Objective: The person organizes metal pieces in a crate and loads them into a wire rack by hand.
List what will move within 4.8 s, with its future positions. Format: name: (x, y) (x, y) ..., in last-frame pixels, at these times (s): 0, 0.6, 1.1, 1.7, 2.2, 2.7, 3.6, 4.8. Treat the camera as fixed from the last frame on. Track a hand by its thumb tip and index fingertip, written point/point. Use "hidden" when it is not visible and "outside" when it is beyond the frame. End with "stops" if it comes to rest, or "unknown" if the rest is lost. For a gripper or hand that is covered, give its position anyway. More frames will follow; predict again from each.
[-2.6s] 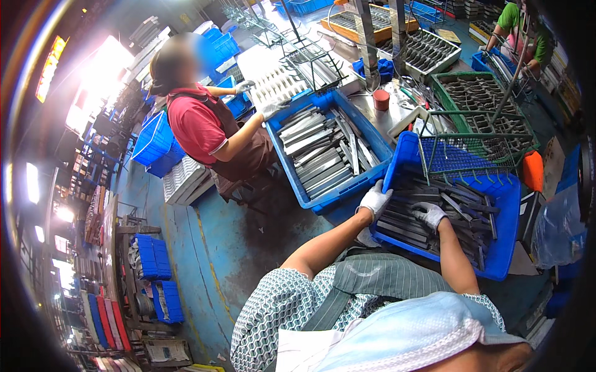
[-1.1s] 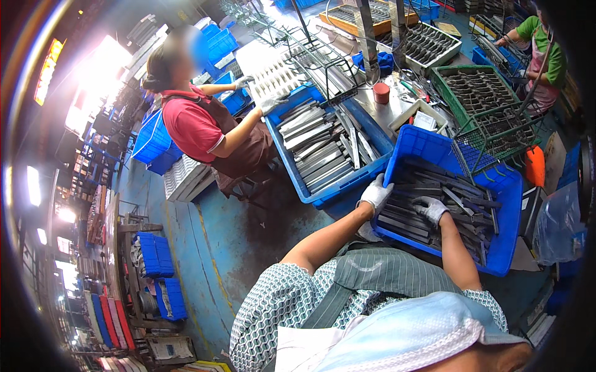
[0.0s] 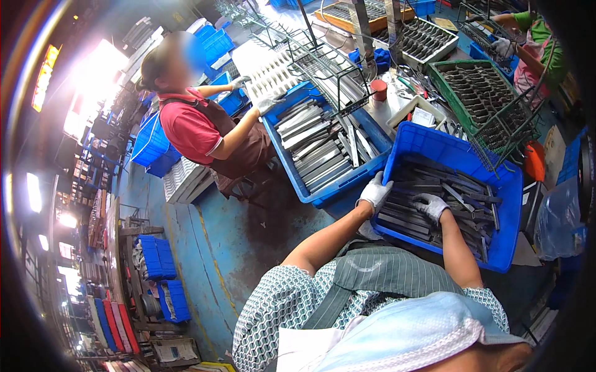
left hand: (392, 182)/(382, 173) (390, 182)/(385, 175) (389, 181)/(382, 172) (392, 182)/(383, 172) (391, 182)/(382, 172) (389, 183)/(383, 173) (386, 185)/(378, 179) (393, 83)/(399, 86)

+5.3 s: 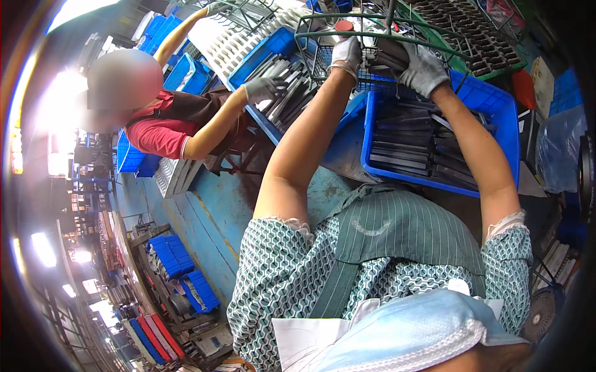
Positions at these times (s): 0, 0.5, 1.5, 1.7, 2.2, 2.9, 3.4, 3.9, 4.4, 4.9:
bunch of flat metal strips: (389, 54) (384, 157) hidden hidden hidden hidden hidden hidden hidden hidden
bunch of flat metal strips: hidden (417, 66) (429, 63) (426, 61) (443, 56) (422, 142) (409, 121) hidden hidden hidden
left hand: (359, 33)/(363, 37) (375, 49)/(376, 50) (406, 43)/(400, 47) (401, 38)/(406, 41) (426, 52)/(414, 42) (474, 93)/(469, 80) (386, 134)/(380, 115) (385, 122)/(370, 103) (376, 120)/(359, 107) (371, 117)/(359, 108)
right hand: (396, 71)/(399, 40) (396, 161)/(386, 140) (434, 81)/(425, 42) (438, 78)/(427, 44) (447, 62)/(446, 45) (420, 129)/(414, 112) (422, 126)/(419, 109) (426, 132)/(424, 123) (418, 138)/(415, 131) (415, 140)/(412, 132)

